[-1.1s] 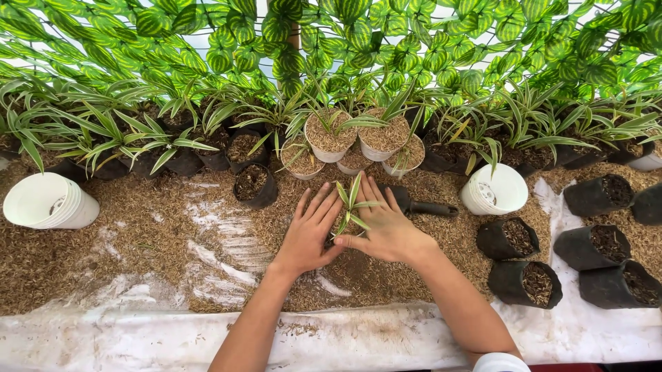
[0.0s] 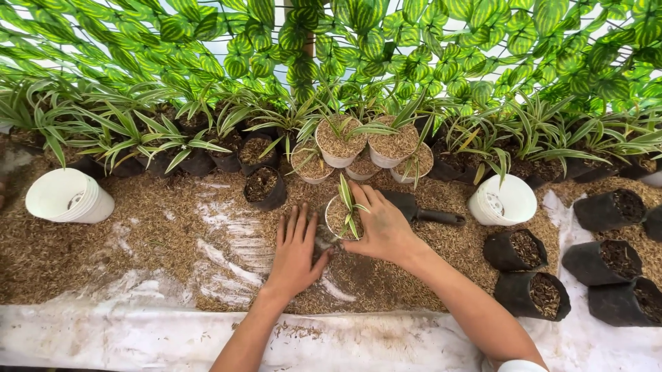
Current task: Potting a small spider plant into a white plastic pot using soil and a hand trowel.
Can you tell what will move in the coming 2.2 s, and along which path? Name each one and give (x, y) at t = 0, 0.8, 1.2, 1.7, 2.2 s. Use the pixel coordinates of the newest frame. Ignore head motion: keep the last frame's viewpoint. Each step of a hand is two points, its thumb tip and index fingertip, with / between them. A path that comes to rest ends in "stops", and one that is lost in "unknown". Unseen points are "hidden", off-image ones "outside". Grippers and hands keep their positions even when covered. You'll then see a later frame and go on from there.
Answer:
white pot with small spider plant: (346, 217) (301, 205) (292, 203) (300, 207) (300, 207)
left hand: (330, 252)/(318, 213) (343, 270)/(337, 248) (354, 278)/(347, 252) (352, 253)/(349, 219) (358, 241)/(353, 205)
right hand: (345, 247)/(350, 184) (301, 236)/(315, 178) (288, 229)/(304, 181) (321, 234)/(348, 185) (349, 242)/(364, 202)

